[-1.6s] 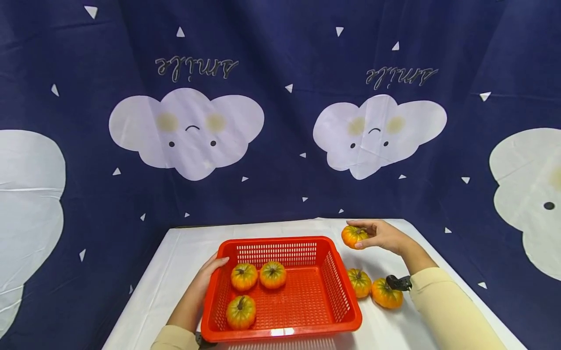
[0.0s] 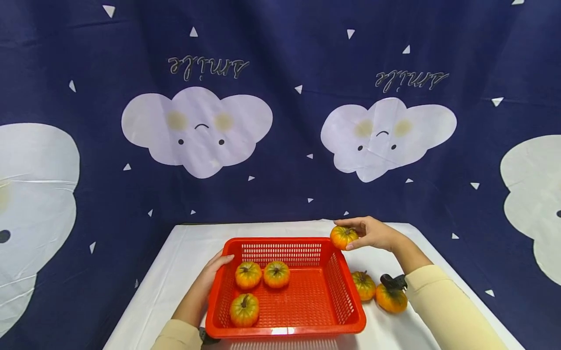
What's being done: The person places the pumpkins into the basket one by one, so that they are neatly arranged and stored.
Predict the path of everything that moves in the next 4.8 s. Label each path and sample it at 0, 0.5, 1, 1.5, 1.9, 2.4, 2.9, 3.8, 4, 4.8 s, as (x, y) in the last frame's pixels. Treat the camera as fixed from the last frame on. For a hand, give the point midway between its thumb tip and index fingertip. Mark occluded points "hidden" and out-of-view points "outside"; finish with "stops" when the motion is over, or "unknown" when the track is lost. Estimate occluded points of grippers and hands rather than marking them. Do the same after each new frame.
small orange pumpkin: (344, 237) (339, 240) (334, 241) (329, 242) (324, 243) (319, 246) (317, 246) (298, 251) (291, 254) (277, 274)
right hand: (342, 236) (338, 240) (332, 241) (328, 241) (322, 242) (317, 246) (315, 247) (296, 250) (289, 254) (274, 276)

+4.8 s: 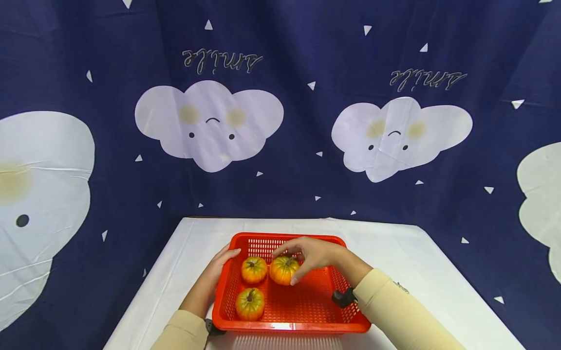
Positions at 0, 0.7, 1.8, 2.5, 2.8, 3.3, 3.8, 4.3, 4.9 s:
small orange pumpkin: (284, 270) (282, 278) (279, 296) (278, 302) (280, 304) stops
small orange pumpkin: (369, 286) (369, 286) (369, 286) (369, 286) (369, 286) (369, 286) (369, 286) (368, 286) (370, 274)
right hand: (282, 272) (279, 279) (276, 300) (274, 306) (274, 300) (324, 237) (364, 253) (363, 285) (367, 273)

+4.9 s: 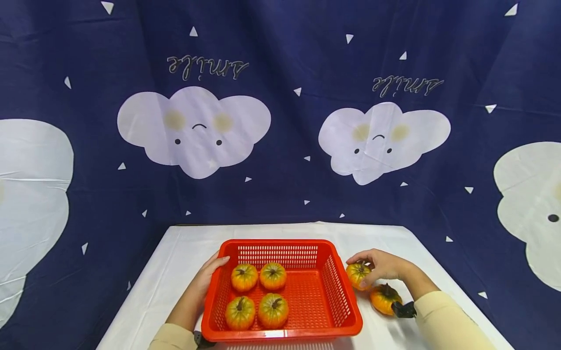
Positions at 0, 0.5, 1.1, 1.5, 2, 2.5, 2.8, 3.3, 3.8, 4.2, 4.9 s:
small orange pumpkin: (359, 275) (354, 247) (336, 237) (326, 236) (320, 239) (317, 240) (314, 240) (307, 244) (305, 249) (303, 255) (302, 267)
right hand: (356, 275) (351, 247) (333, 236) (322, 236) (316, 238) (313, 240) (310, 240) (305, 244) (304, 248) (300, 254) (299, 268)

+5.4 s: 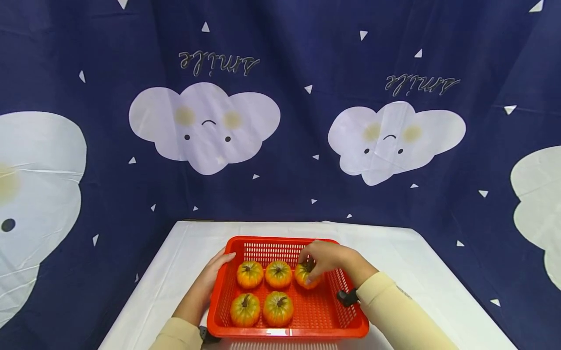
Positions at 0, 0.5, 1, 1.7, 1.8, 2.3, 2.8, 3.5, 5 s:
small orange pumpkin: (389, 305) (389, 305) (389, 305) (389, 305) (389, 305) (391, 305) (391, 306) (388, 298) (375, 271)
right hand: (304, 276) (302, 278) (310, 262) (377, 272) (382, 276) (388, 294) (385, 298) (382, 287) (368, 261)

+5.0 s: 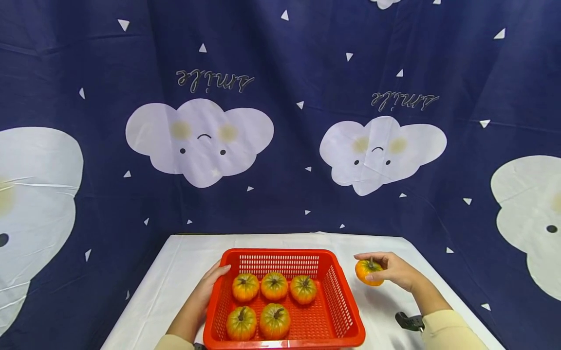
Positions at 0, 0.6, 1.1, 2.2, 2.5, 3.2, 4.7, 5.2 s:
small orange pumpkin: (370, 271) (365, 265) (360, 262) (350, 258) (347, 256) (337, 259) (326, 278) (322, 289)
right hand: (363, 268) (358, 262) (354, 260) (343, 254) (340, 254) (331, 257) (321, 277) (316, 290)

